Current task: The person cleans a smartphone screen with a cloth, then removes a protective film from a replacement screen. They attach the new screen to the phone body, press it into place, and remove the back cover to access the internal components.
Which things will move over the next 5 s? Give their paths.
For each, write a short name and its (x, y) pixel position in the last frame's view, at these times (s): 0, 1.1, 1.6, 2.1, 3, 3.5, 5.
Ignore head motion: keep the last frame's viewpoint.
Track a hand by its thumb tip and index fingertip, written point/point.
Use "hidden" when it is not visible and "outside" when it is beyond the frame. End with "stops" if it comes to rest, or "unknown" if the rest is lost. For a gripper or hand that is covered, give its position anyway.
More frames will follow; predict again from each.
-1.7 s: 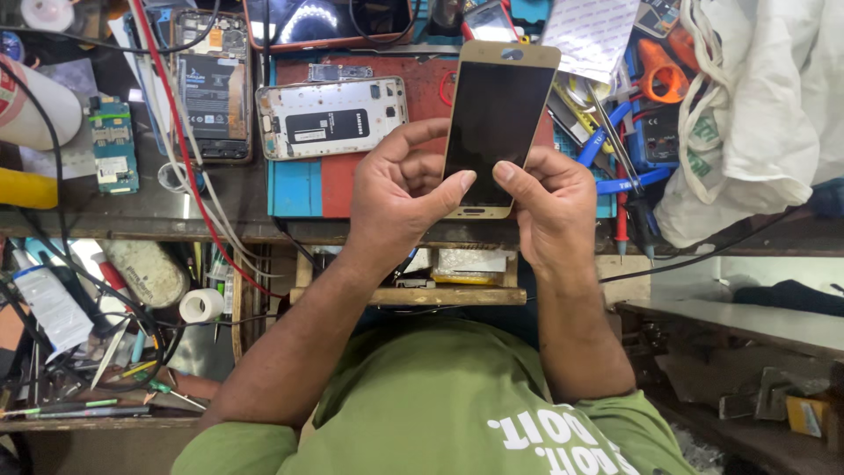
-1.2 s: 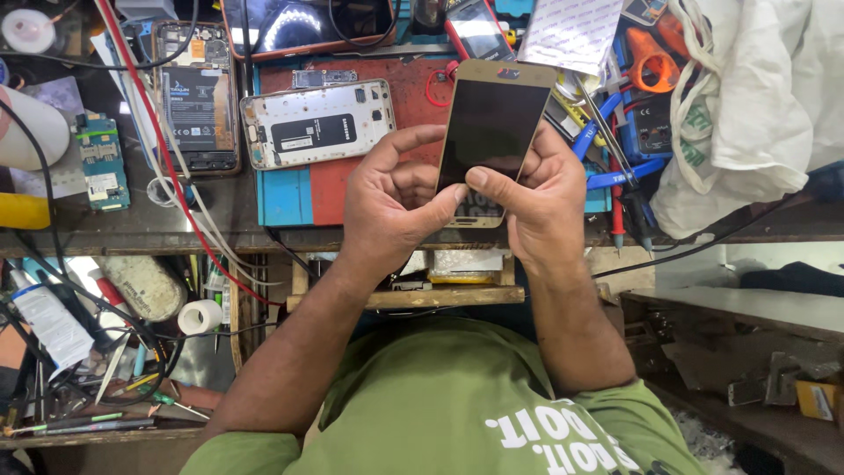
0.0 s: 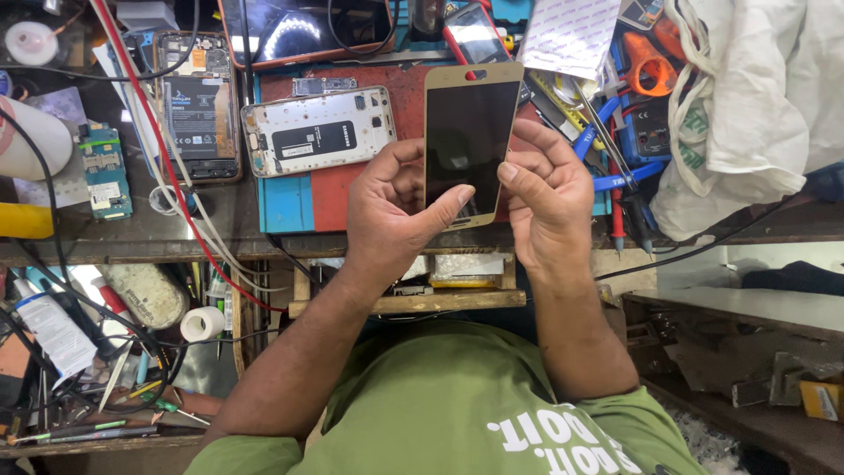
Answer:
gold-framed phone screen: (468, 142) (471, 151) (471, 151) (464, 145) (479, 156) (485, 155) (474, 158)
right hand: (507, 168)/(520, 121) (514, 148)/(533, 100) (520, 138)/(530, 89) (493, 160)/(507, 99) (450, 181)/(469, 115) (448, 171)/(467, 129) (512, 161)/(533, 94)

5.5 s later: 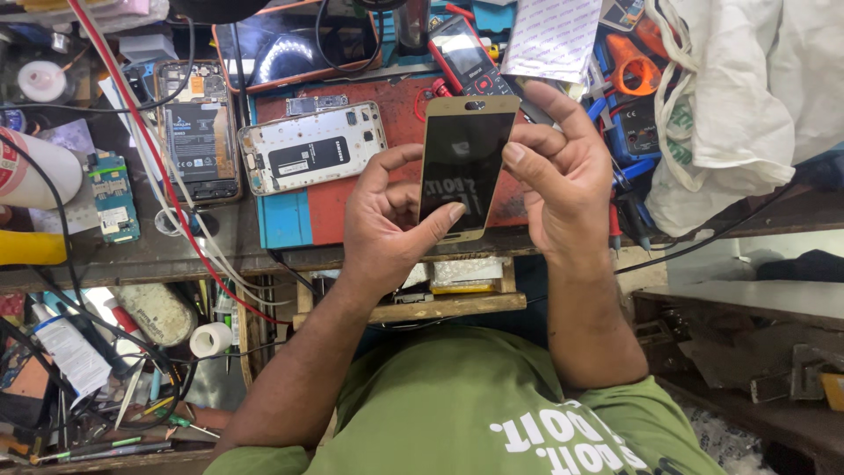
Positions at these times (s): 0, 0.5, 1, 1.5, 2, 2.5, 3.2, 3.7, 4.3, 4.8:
gold-framed phone screen: (464, 166) (467, 162) (468, 166) (470, 171) (471, 176) (466, 173) (470, 179) (472, 179) stops
right hand: (516, 149)/(535, 89) (519, 142)/(540, 89) (522, 134)/(542, 80) (529, 132)/(550, 74) (529, 141)/(548, 78) (507, 174)/(528, 94) (475, 180)/(498, 98) (482, 177)/(500, 95) (508, 157)/(524, 89) (521, 147)/(537, 78)

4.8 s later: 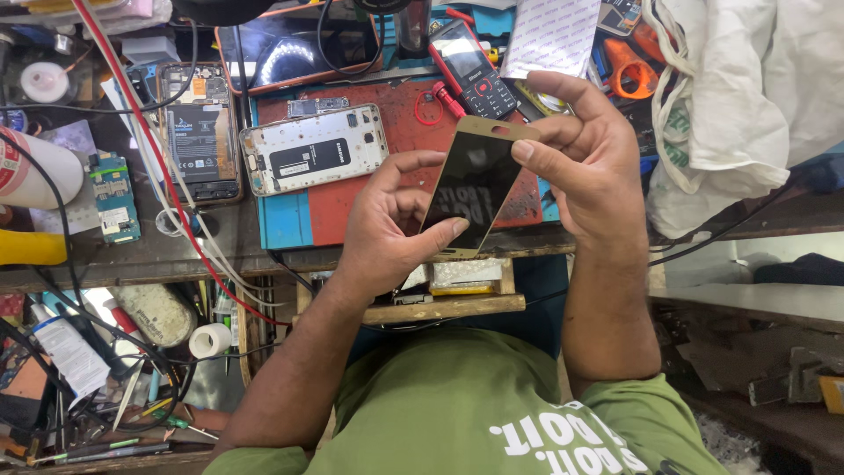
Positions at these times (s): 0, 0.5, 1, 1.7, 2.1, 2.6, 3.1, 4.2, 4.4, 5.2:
right hand: (522, 149)/(537, 81) (512, 148)/(535, 75) (496, 161)/(518, 81) (479, 168)/(507, 82) (464, 178)/(496, 83) (455, 176)/(488, 89) (467, 165)/(496, 83) (505, 142)/(517, 80) (505, 139)/(522, 78) (495, 147)/(511, 72)

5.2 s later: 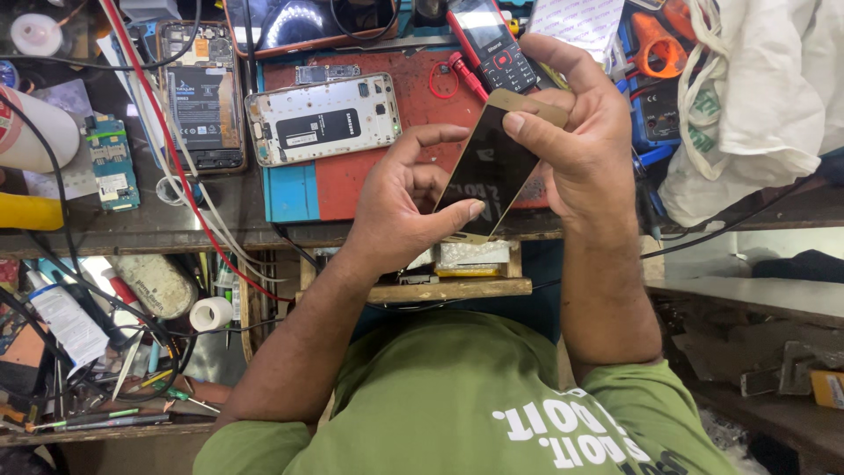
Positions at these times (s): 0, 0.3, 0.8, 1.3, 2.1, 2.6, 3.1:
right hand: (511, 123)/(531, 43) (508, 120)/(525, 40) (502, 118)/(523, 42) (526, 110)/(536, 41) (497, 131)/(524, 53) (490, 133)/(522, 48) (500, 139)/(519, 56)

